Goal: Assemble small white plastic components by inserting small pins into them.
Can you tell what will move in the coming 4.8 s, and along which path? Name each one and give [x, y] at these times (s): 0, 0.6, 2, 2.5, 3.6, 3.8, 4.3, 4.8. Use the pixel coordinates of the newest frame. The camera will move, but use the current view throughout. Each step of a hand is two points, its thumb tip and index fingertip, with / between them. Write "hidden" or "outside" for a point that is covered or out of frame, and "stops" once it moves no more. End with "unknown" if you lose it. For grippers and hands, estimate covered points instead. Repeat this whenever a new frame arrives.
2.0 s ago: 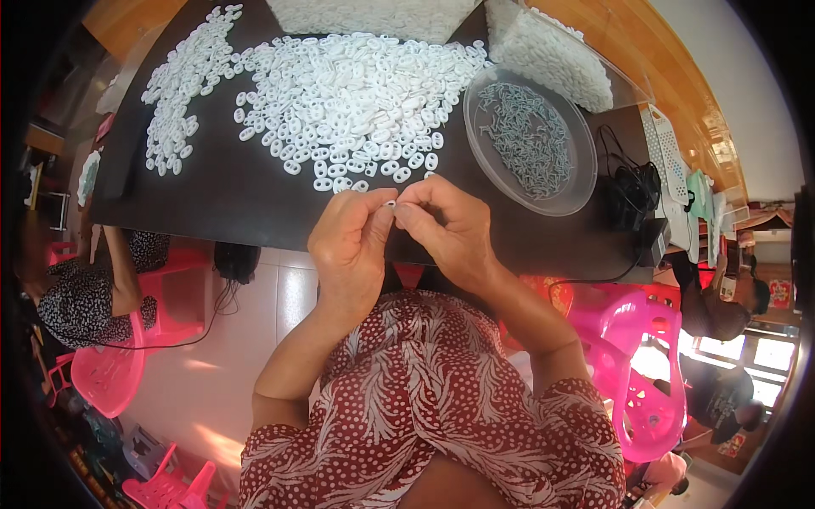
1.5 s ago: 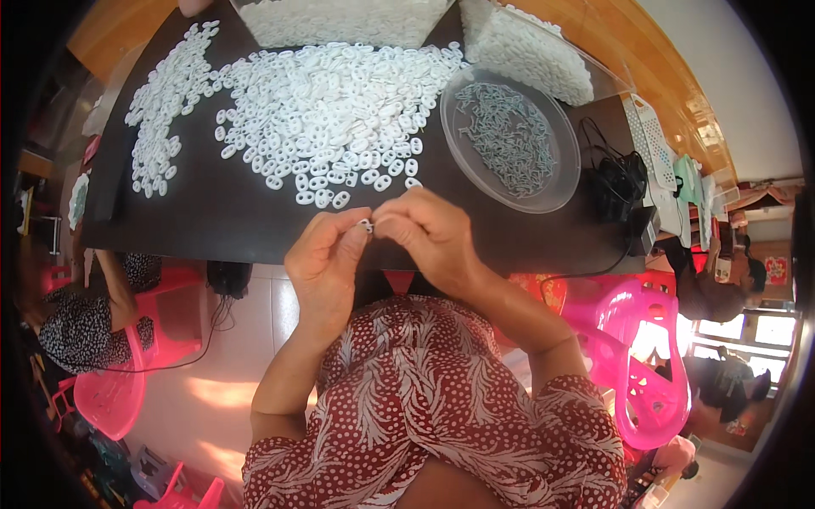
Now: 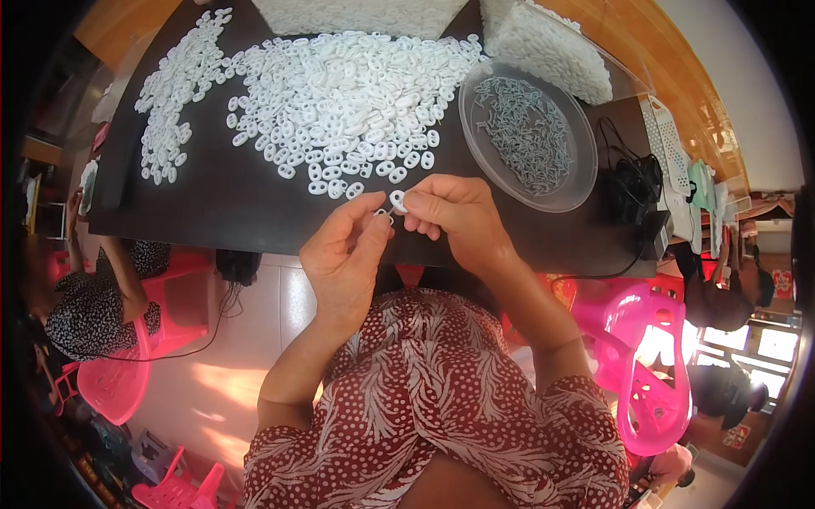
white plastic insert: [382, 215] [382, 220] [387, 227] [382, 234] [386, 235] [387, 232] hidden hidden
white oval two-hole shell: [399, 201] [388, 209] [386, 217] [382, 227] [387, 231] [388, 227] hidden hidden
left hand: [383, 219]/[379, 195] [381, 223]/[376, 197] [371, 217]/[374, 190] [364, 236]/[368, 207] [364, 241]/[372, 216] [363, 234]/[377, 207] [353, 203]/[348, 183] [363, 202]/[363, 186]
right hand: [409, 196]/[405, 210] [400, 208]/[397, 219] [385, 239]/[397, 205] [378, 247]/[393, 211] [380, 241]/[397, 214] [389, 239]/[399, 216] [618, 31]/[623, 31] [580, 49]/[586, 40]

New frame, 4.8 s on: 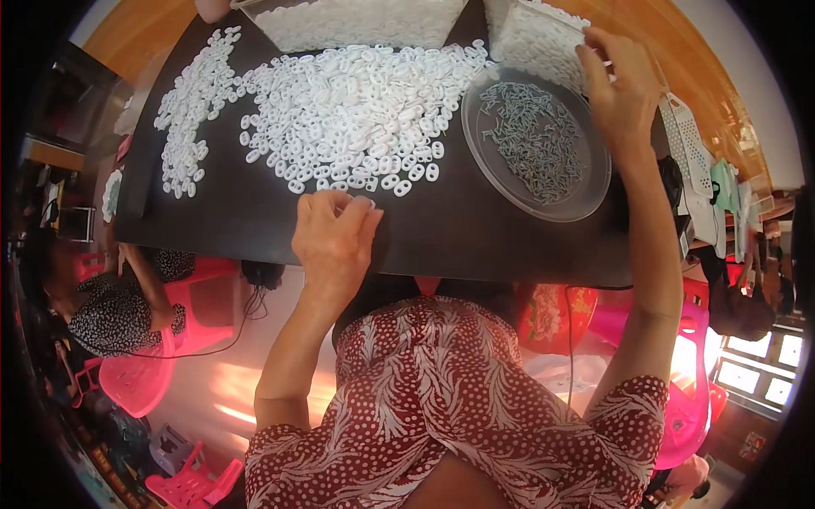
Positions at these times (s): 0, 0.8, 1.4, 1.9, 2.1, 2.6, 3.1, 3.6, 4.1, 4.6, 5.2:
white plastic insert: hidden hidden [415, 223] [415, 220] [418, 215] [411, 223] [411, 228] [393, 216] [391, 222] [372, 221] [369, 223]
small metal spring pin: hidden hidden hidden [493, 137] [482, 172] [422, 223] [412, 219] [402, 216] [393, 217] [384, 218] [380, 220]
left hand: [371, 213]/[369, 199] [381, 188]/[372, 186] [412, 224]/[414, 210] [408, 213]/[412, 212] [414, 210]/[418, 206] [411, 227]/[414, 215] [409, 232]/[412, 224] [392, 221]/[396, 211] [393, 227]/[394, 218] [369, 223]/[372, 212] unknown
right hand: [582, 48]/[587, 37] [501, 152]/[500, 148] [485, 138]/[487, 136] [506, 136]/[511, 134] [489, 165]/[491, 156] [433, 228]/[432, 214] [424, 233]/[424, 219] [412, 220]/[411, 210] [404, 223]/[406, 222] [437, 155]/[432, 148] [426, 202]/[421, 200]

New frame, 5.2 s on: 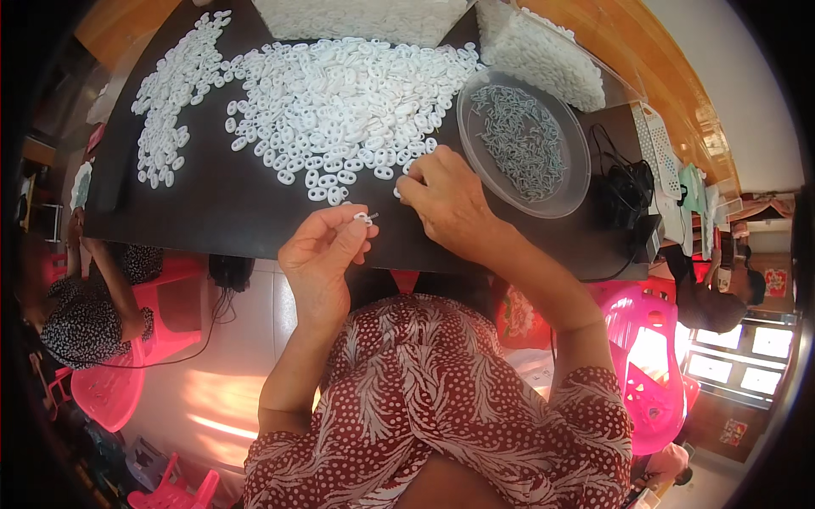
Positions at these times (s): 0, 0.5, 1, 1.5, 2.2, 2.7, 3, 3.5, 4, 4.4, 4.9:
white plastic insert: [365, 216] [362, 217] [371, 208] [366, 203] [344, 200] [339, 197] [347, 205] [354, 202] [369, 218] [378, 224] [376, 222]
small metal spring pin: [377, 213] [374, 214] [380, 204] [376, 198] [356, 195] [347, 190] [359, 200] [364, 198] [377, 211] stops
white oval two-hole shell: [397, 192] [391, 196] [392, 204] [392, 200] [360, 225] [359, 222] [363, 231] [377, 240] [398, 201] [390, 202] [386, 205]
right hand: [418, 197]/[414, 195] [402, 202]/[408, 195] [401, 206]/[394, 205] [402, 197]/[391, 199] [367, 228]/[361, 223] [365, 230]/[363, 218] [368, 232]/[367, 221] [383, 243]/[384, 232] [411, 202]/[403, 192] [403, 203]/[397, 191] [398, 210]/[393, 197]

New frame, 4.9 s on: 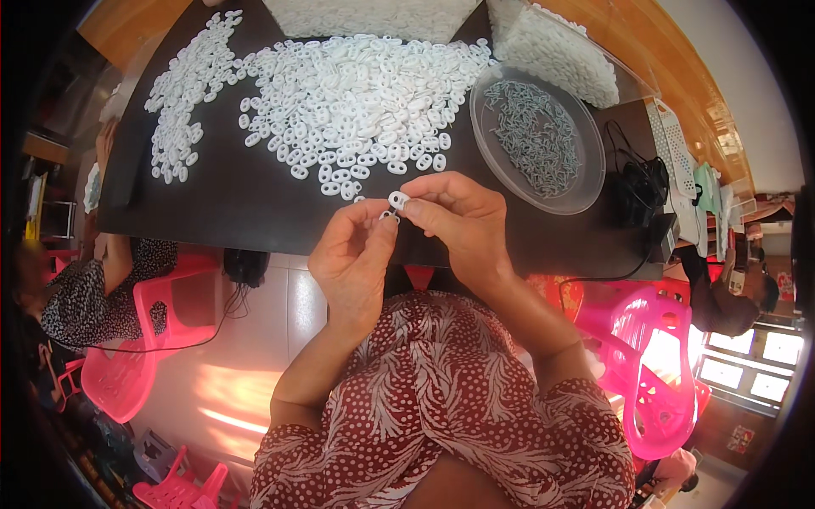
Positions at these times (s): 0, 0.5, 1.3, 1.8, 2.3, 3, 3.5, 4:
white plastic insert: [388, 216] [388, 218] [395, 225] [397, 231] [396, 235] [393, 236] [395, 243] [392, 248]
white oval two-hole shell: [399, 200] [393, 210] [395, 213] [395, 219] [394, 225] [392, 228] [395, 236] [392, 244]
left hand: [390, 218]/[383, 202] [388, 219]/[379, 192] [383, 222]/[382, 194] [388, 231]/[382, 195] [383, 244]/[378, 207] [382, 242]/[375, 210] [382, 251]/[377, 216] [380, 257]/[378, 223]
right hand: [411, 205]/[406, 192] [405, 212]/[402, 202] [401, 239]/[401, 202] [402, 238]/[406, 202] [400, 241]/[408, 210] [398, 238]/[406, 204] [390, 252]/[406, 215] [383, 257]/[401, 225]

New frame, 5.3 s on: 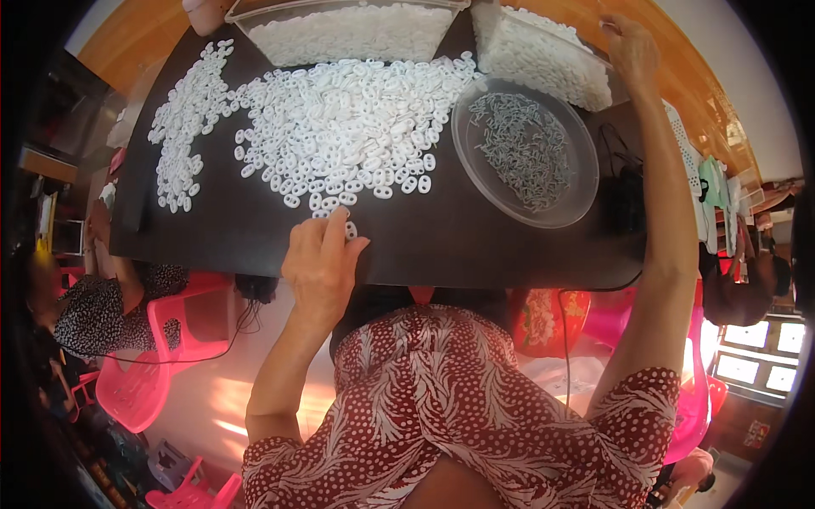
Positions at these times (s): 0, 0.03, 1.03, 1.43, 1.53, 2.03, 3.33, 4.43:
left hand: [357, 235]/[350, 210] [355, 237]/[349, 213] [376, 235]/[369, 218] [342, 220]/[342, 214] [342, 218]/[340, 215] [349, 219]/[349, 209] [373, 187]/[364, 180] [378, 211]/[379, 194]
right hand: [609, 24]/[610, 14] [607, 25]/[608, 15] [418, 175]/[410, 168] [501, 152]/[501, 144] [514, 151]/[516, 144] [481, 148]/[482, 144] [487, 157]/[481, 147] [397, 215]/[394, 198]

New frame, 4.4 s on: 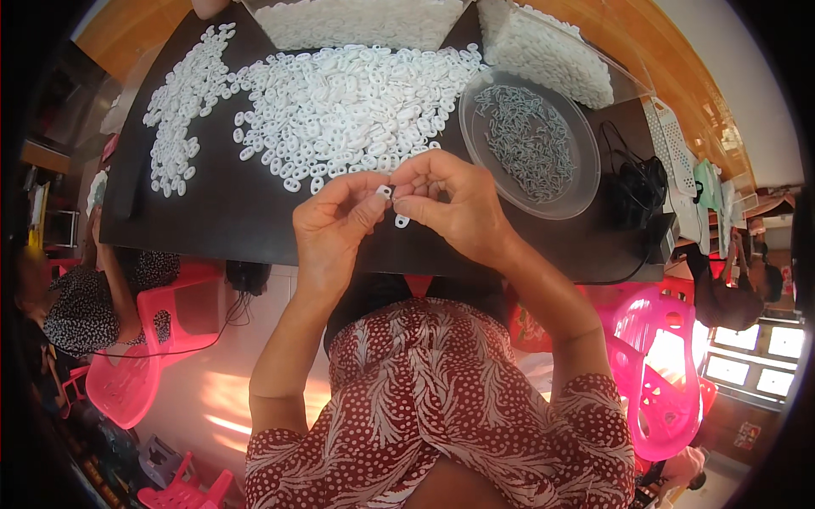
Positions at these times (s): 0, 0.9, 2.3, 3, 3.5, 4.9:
white oval two-hole shell: [402, 220] [402, 220] [402, 220] [402, 220] [392, 222] [399, 204]
white plastic insert: [383, 192] [385, 211] [378, 215] [356, 218] [358, 219] [378, 227]
small metal spring pin: [393, 195] hidden [385, 213] [368, 218] [369, 219] [386, 219]
left hand: [382, 197]/[382, 180] [383, 215]/[380, 202] [377, 218]/[373, 215] [351, 217]/[353, 210] [353, 220]/[355, 211] [375, 231]/[375, 214]
right hand: [401, 201]/[398, 183] [396, 218]/[396, 198] [387, 217]/[391, 201] [430, 214]/[414, 206] [409, 228]/[398, 214] [409, 197]/[405, 196]

